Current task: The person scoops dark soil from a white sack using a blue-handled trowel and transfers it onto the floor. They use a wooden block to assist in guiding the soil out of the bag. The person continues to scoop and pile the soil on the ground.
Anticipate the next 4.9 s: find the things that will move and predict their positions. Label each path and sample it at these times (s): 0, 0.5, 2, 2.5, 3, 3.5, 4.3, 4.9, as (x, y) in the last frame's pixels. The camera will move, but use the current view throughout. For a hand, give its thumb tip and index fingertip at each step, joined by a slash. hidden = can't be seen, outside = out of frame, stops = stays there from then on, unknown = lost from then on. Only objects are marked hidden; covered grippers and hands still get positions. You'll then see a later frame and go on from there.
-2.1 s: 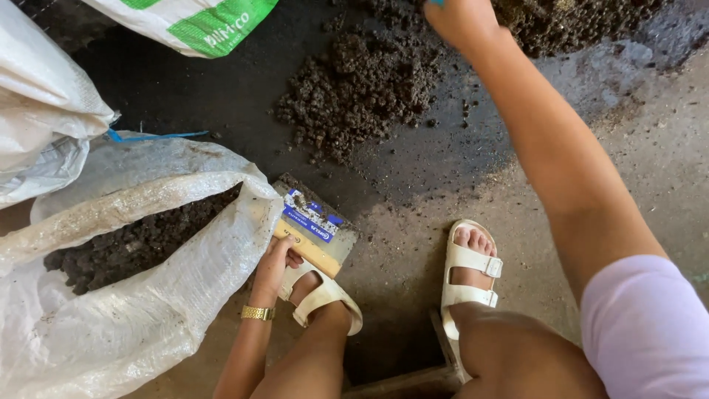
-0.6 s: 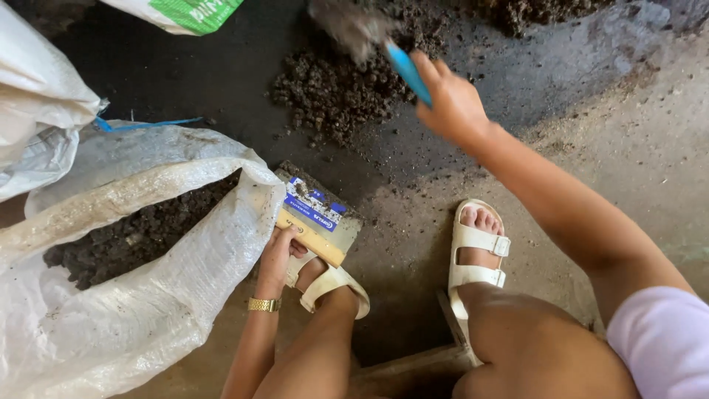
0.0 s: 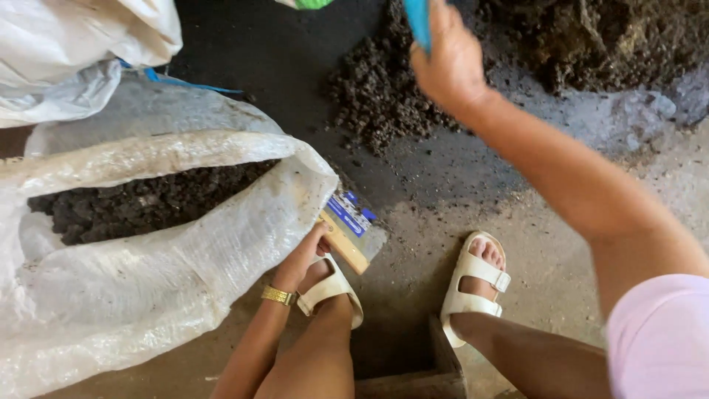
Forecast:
blue-handled trowel: (415, 13) (363, 14) outside outside (469, 55) (479, 14) (454, 53) (467, 125)
wooden-handled scraper with blue label: (351, 228) (345, 235) (347, 232) (343, 231) (346, 225) (343, 217) (345, 198) (349, 199)
left hand: (326, 224)/(325, 242) (309, 236)/(311, 247) (318, 230)/(317, 253) (317, 228)/(320, 247) (324, 226)/(326, 240) (318, 220)/(324, 239) (327, 208)/(329, 224) (334, 207)/(333, 216)
right hand: (415, 51)/outside (364, 69)/(386, 30) outside (444, 39)/(453, 27) (502, 91)/(501, 82) (482, 57)/(489, 35) (487, 103)/(494, 75) (483, 185)/(497, 159)

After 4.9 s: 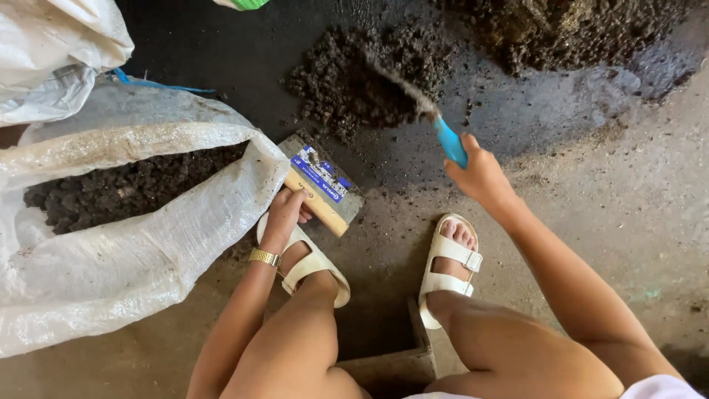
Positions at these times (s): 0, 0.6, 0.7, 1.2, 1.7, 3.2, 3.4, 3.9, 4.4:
blue-handled trowel: (425, 106) (463, 115) (471, 111) (437, 102) (432, 138) (561, 75) (526, 94) (546, 72) (580, 76)
right hand: (444, 164)/(458, 139) (479, 177)/(492, 160) (481, 175)/(495, 155) (450, 164)/(465, 138) (449, 194)/(463, 171) (539, 127)/(547, 123) (516, 142)/(520, 141) (522, 127)/(532, 120) (558, 141)/(582, 125)

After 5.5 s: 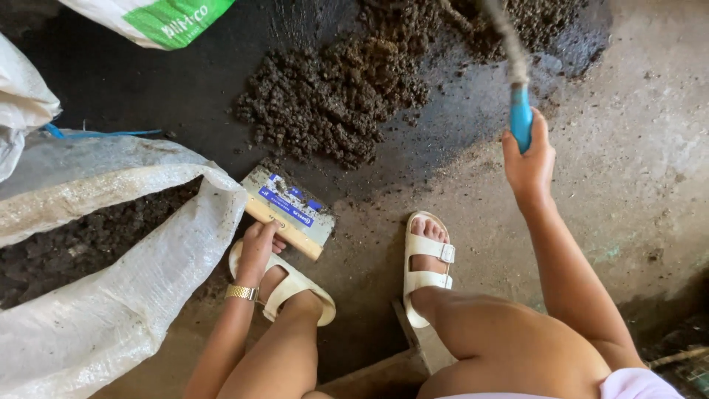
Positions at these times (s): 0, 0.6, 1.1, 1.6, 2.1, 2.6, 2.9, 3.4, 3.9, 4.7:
blue-handled trowel: (517, 64) (528, 60) (467, 68) (521, 22) (417, 95) (370, 125) (378, 143) (332, 130) (318, 123) (370, 151)
wooden-handled scraper with blue label: (287, 211) (286, 210) (286, 209) (291, 212) (278, 202) (279, 196) (273, 190) (275, 203) (269, 187) (292, 171)
left hand: (276, 223)/(279, 234) (276, 224)/(279, 236) (276, 224)/(279, 235) (279, 225)/(284, 234) (268, 212)/(271, 221) (272, 207)/(274, 214) (262, 202)/(264, 209) (264, 212)/(266, 221) (255, 198)/(259, 210) (289, 184)/(286, 191)
right hand: (507, 132)/(528, 109) (511, 129)/(535, 106) (478, 126)/(496, 102) (506, 70)/(523, 51) (436, 151)/(447, 132) (397, 180)/(405, 159) (403, 192)/(410, 166) (371, 166)/(372, 140) (356, 159)/(357, 132) (402, 193)/(405, 166)

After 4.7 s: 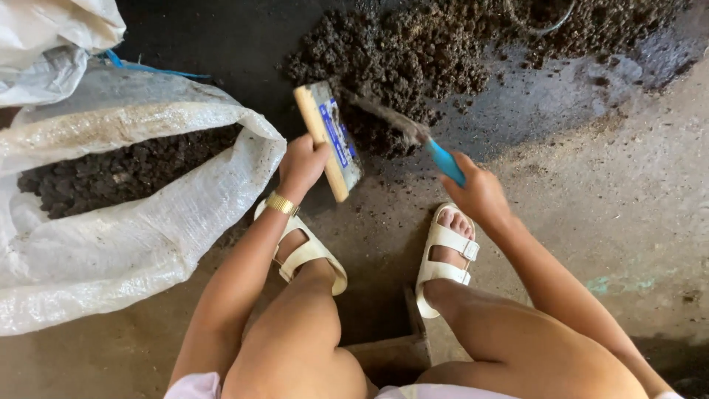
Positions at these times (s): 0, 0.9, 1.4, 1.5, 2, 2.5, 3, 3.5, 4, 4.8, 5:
blue-handled trowel: (414, 132) (445, 107) (476, 140) (471, 147) (529, 114) (467, 143) (433, 163) (416, 168) (413, 167) (425, 166) (432, 169)
wooden-handled scraper with blue label: (331, 139) (320, 149) (337, 162) (336, 163) (338, 172) (344, 170) (348, 168) (357, 167) (373, 169) (347, 172) (339, 177)
left hand: (327, 151)/(322, 158) (315, 163)/(312, 173) (328, 174)/(329, 180) (328, 177)/(329, 182) (330, 184)/(331, 191) (336, 184)/(337, 192) (339, 182)/(340, 190) (357, 177)/(355, 191) (382, 178)/(367, 190) (343, 179)/(336, 191) (334, 181)/(330, 195)
right hand: (438, 180)/(447, 154) (475, 170)/(481, 145) (486, 192)/(484, 195) (479, 196)/(479, 199) (528, 162)/(527, 168) (469, 192)/(470, 199) (436, 205)/(437, 215) (410, 211)/(414, 224) (416, 205)/(413, 212) (442, 197)/(440, 212) (455, 199)/(453, 215)

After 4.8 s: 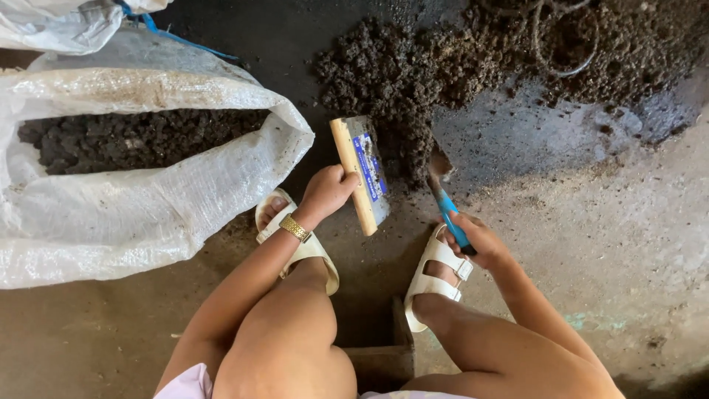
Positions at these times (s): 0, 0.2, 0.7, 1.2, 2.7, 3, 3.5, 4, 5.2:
blue-handled trowel: (438, 180) (445, 183) (459, 161) (321, 135) (331, 129) (449, 168) (400, 140) (410, 155) (403, 152)
wooden-handled scraper with blue label: (362, 173) (354, 176) (347, 182) (350, 201) (340, 196) (354, 167) (347, 168) (342, 187) (315, 192)
left hand: (358, 179)/(348, 190) (349, 180)/(341, 193) (344, 179)/(332, 198) (344, 186)/(325, 200) (329, 193)/(333, 204) (342, 165)/(344, 175) (327, 163)/(329, 177) (320, 181)/(321, 194) (300, 188)/(298, 199)
right hand: (451, 211)/(446, 225) (464, 215)/(458, 230) (494, 204)/(475, 212) (389, 153)/(386, 168) (392, 182)/(394, 145) (468, 225)/(476, 213) (424, 183)/(434, 161) (425, 207)/(437, 188) (419, 203)/(433, 186)

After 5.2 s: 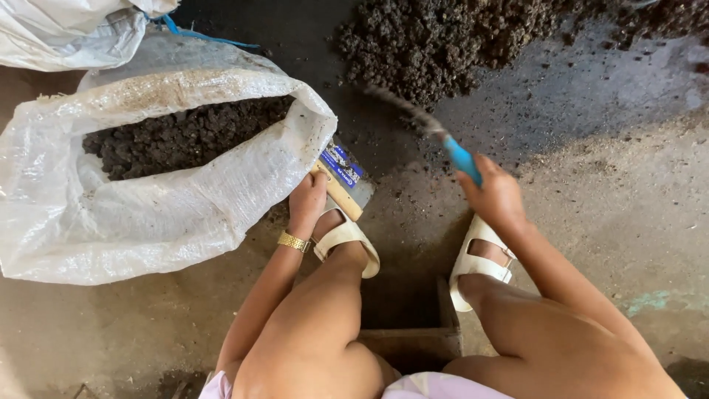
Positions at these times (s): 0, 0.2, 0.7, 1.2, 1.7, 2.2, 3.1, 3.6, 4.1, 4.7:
blue-handled trowel: (433, 126) (456, 133) (473, 140) (478, 142) (486, 164) (468, 132) (458, 208) (542, 96) (595, 7) outside
wooden-handled scraper with blue label: (342, 177) (342, 175) (342, 151) (344, 131) (358, 149) (349, 159) (342, 167) (352, 152) (353, 145) (355, 143)
left hand: (326, 175)/(327, 186) (327, 168)/(328, 181) (325, 152)/(328, 165) (327, 135)/(330, 147) (337, 154)/(340, 166) (326, 150)/(324, 161) (316, 145)/(302, 139) (325, 152)/(318, 149) (333, 144)/(329, 166) (336, 144)/(331, 166)
right hand: (454, 181)/(469, 161) (473, 184)/(487, 168) (488, 192)/(501, 178) (491, 193)/(503, 181) (514, 213)/(526, 190) (501, 177)/(509, 150) (500, 233)/(500, 210) (557, 154)/(573, 129) (600, 65)/(629, 46) (589, 61)/(603, 44)

